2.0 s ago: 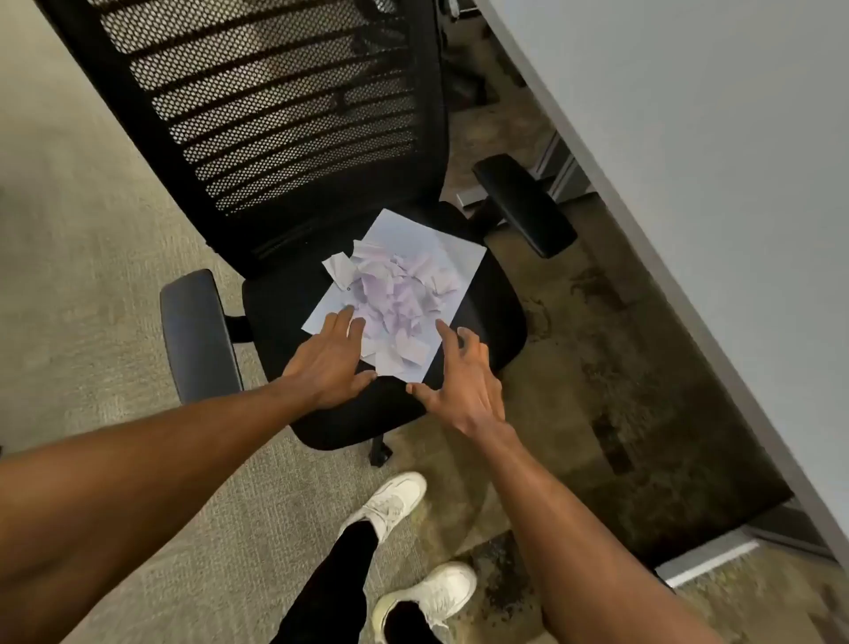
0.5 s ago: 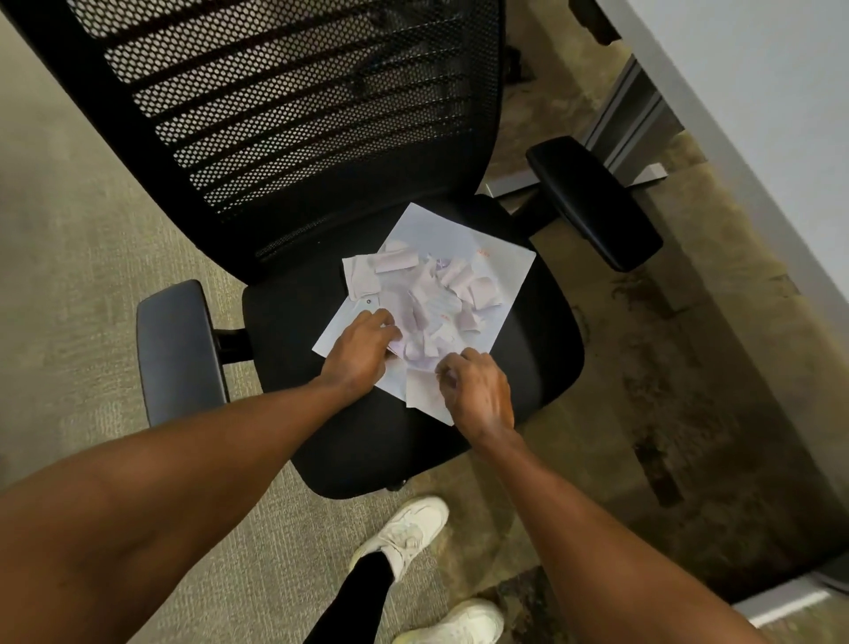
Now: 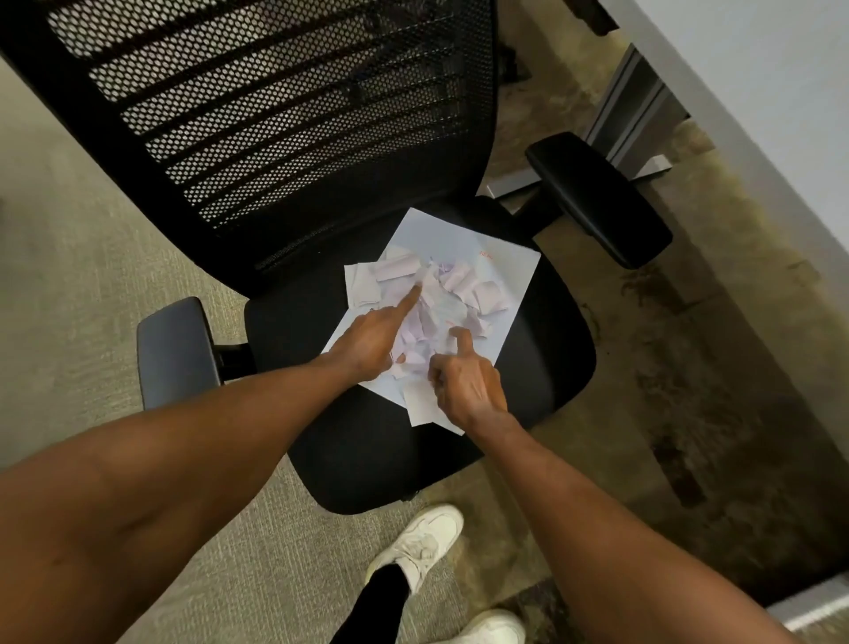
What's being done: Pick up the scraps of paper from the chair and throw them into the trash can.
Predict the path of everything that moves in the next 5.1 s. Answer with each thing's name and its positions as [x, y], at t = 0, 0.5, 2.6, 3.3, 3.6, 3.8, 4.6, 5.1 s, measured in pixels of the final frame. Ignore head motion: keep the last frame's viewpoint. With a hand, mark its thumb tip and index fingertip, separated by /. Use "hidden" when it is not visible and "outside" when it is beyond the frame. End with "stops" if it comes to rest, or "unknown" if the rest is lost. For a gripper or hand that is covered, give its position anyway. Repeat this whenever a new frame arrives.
bunch of white paper scraps: [422, 356] [412, 363] outside outside stops
left hand: [392, 360]/[415, 283] [379, 353]/[394, 341] outside outside outside outside [467, 366]/[451, 349] [433, 324]/[359, 256]
right hand: [447, 385]/[440, 382] [439, 378]/[432, 370] outside outside outside outside [511, 432]/[553, 370] [444, 379]/[469, 283]

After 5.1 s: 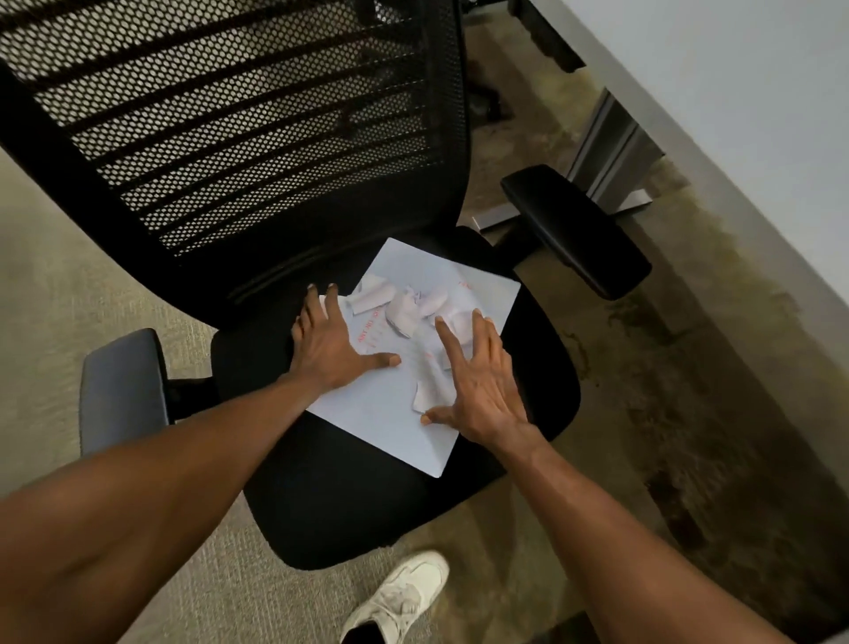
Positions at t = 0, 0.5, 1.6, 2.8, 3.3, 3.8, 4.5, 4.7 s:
bunch of white paper scraps: [403, 313] [409, 319] [413, 350] outside outside outside hidden hidden
left hand: [405, 357]/[332, 286] [411, 358]/[397, 272] [362, 335]/[371, 315] outside outside outside outside outside
right hand: [417, 416]/[443, 314] [416, 384]/[427, 288] [456, 361]/[454, 345] outside outside outside outside outside

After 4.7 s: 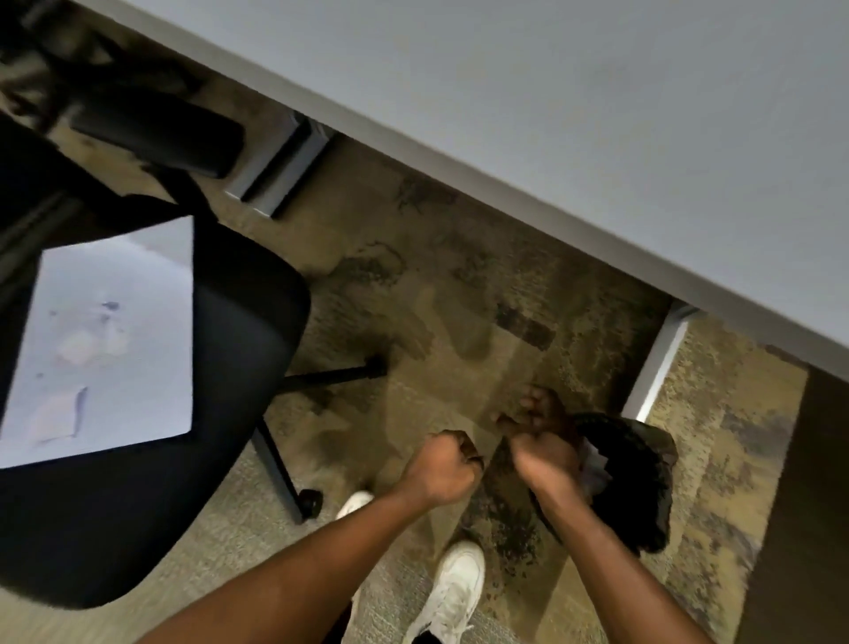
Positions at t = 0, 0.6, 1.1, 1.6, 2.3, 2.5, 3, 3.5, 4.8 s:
small bunch of white paper scraps: [90, 343] [90, 343] [111, 333] [116, 360] [130, 360] [161, 361] [346, 385] [530, 467] [607, 485]
left hand: [478, 461]/[473, 460] [136, 379]/[81, 366] [101, 409]/[45, 324] [83, 385]/[75, 363] [76, 393]/[83, 383] [101, 396]/[105, 386] [285, 375]/[295, 373] [476, 438]/[487, 434] [578, 487]/[578, 477]
right hand: [502, 418]/[517, 415] [203, 362]/[213, 295] [113, 370]/[80, 302] [110, 351]/[84, 319] [123, 351]/[115, 339] [153, 359]/[151, 347] [340, 387]/[342, 371] [529, 468]/[541, 459] [622, 519]/[639, 486]

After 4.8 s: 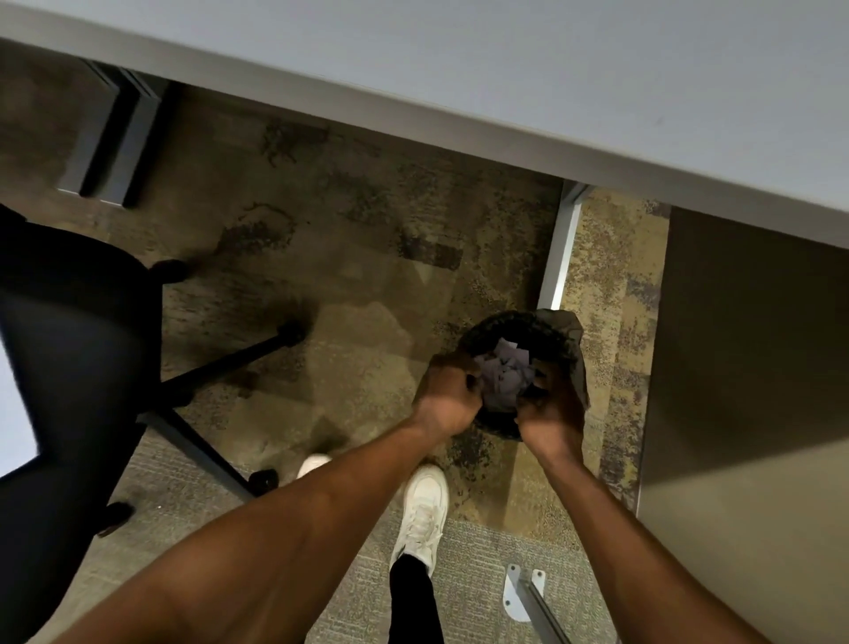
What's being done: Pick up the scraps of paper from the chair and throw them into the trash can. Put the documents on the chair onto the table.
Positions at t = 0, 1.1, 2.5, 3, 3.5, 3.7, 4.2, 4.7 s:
white document folder with red print: [11, 425] [11, 425] outside outside outside outside hidden hidden
left hand: [476, 382]/[477, 373] outside outside outside outside unknown
right hand: [522, 397]/[533, 364] [59, 393]/[55, 349] [37, 418]/[17, 364] outside outside unknown

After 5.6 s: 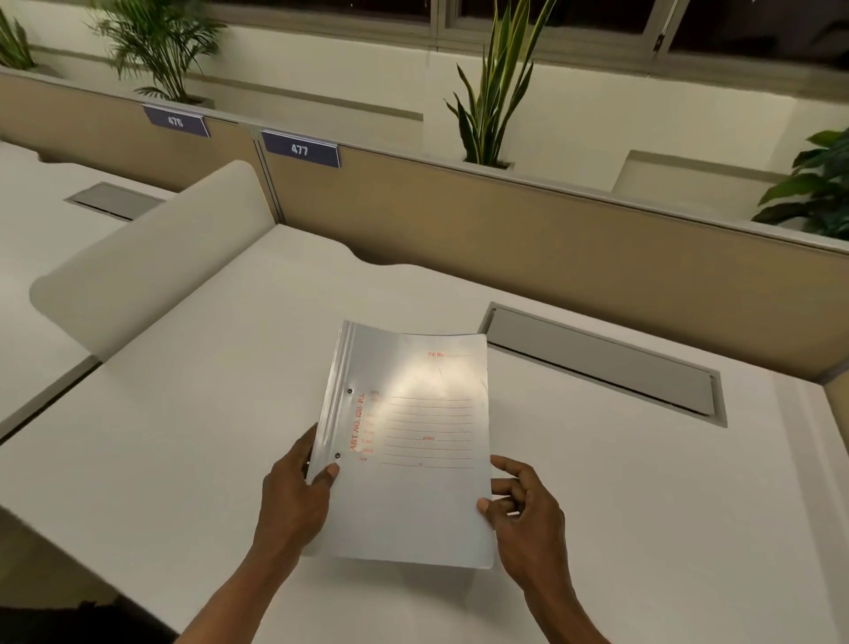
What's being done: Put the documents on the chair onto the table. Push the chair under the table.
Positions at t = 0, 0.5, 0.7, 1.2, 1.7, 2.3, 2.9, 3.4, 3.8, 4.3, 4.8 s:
white document folder with red print: [407, 441] [404, 345] [408, 326] [424, 323] [423, 328] [425, 324] [421, 316] stops
left hand: [333, 462]/[321, 423] [340, 344]/[340, 316] [351, 323]/[354, 298] [373, 312]/[367, 294] [372, 319]/[369, 307] [375, 317]/[362, 303] [375, 413]/[377, 417] [363, 604]/[364, 608] outside outside outside
right hand: [483, 504]/[489, 463] [443, 393]/[457, 365] [441, 370]/[458, 346] [448, 358]/[464, 339] [454, 367]/[461, 346] [453, 363]/[467, 348] [452, 450]/[465, 423] [469, 625]/[475, 585] outside outside outside

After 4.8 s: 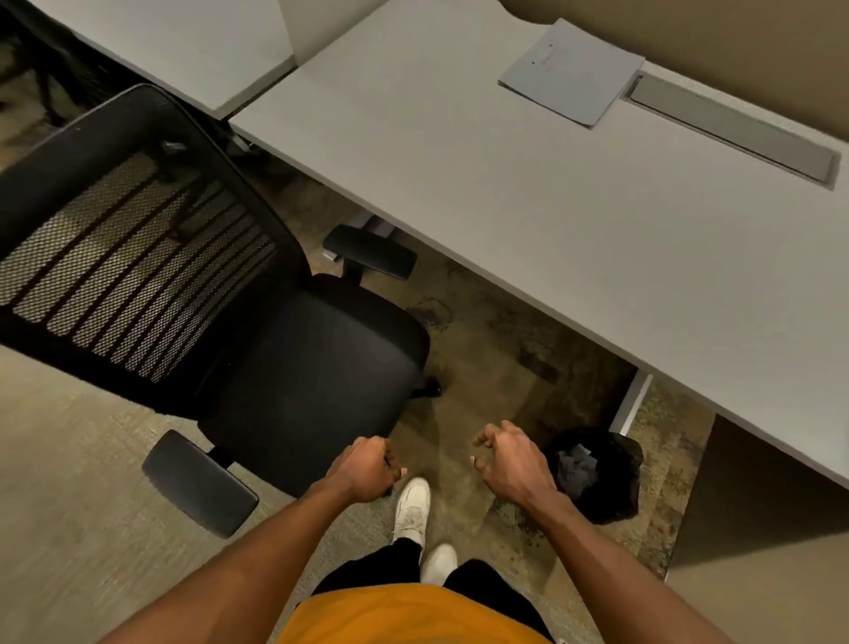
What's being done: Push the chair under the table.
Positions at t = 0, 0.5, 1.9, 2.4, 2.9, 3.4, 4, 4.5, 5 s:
black mesh-back office chair: [259, 345] [259, 345] [259, 345] [264, 342] [262, 345] [267, 350] [284, 357] [334, 382] [388, 406]
left hand: [407, 473]/[393, 472] [356, 543]/[342, 546] [57, 575]/[38, 581] [21, 420]/[5, 390] outside outside outside/[43, 352] [104, 458]/[161, 461] [213, 364]/[230, 369]
right hand: [471, 455]/[476, 441] [439, 524]/[443, 501] [160, 593]/[186, 539] [176, 536]/[209, 483] [183, 518]/[212, 462] [208, 528]/[227, 467] [252, 523]/[281, 477] [222, 509]/[279, 478] [271, 533]/[337, 532]

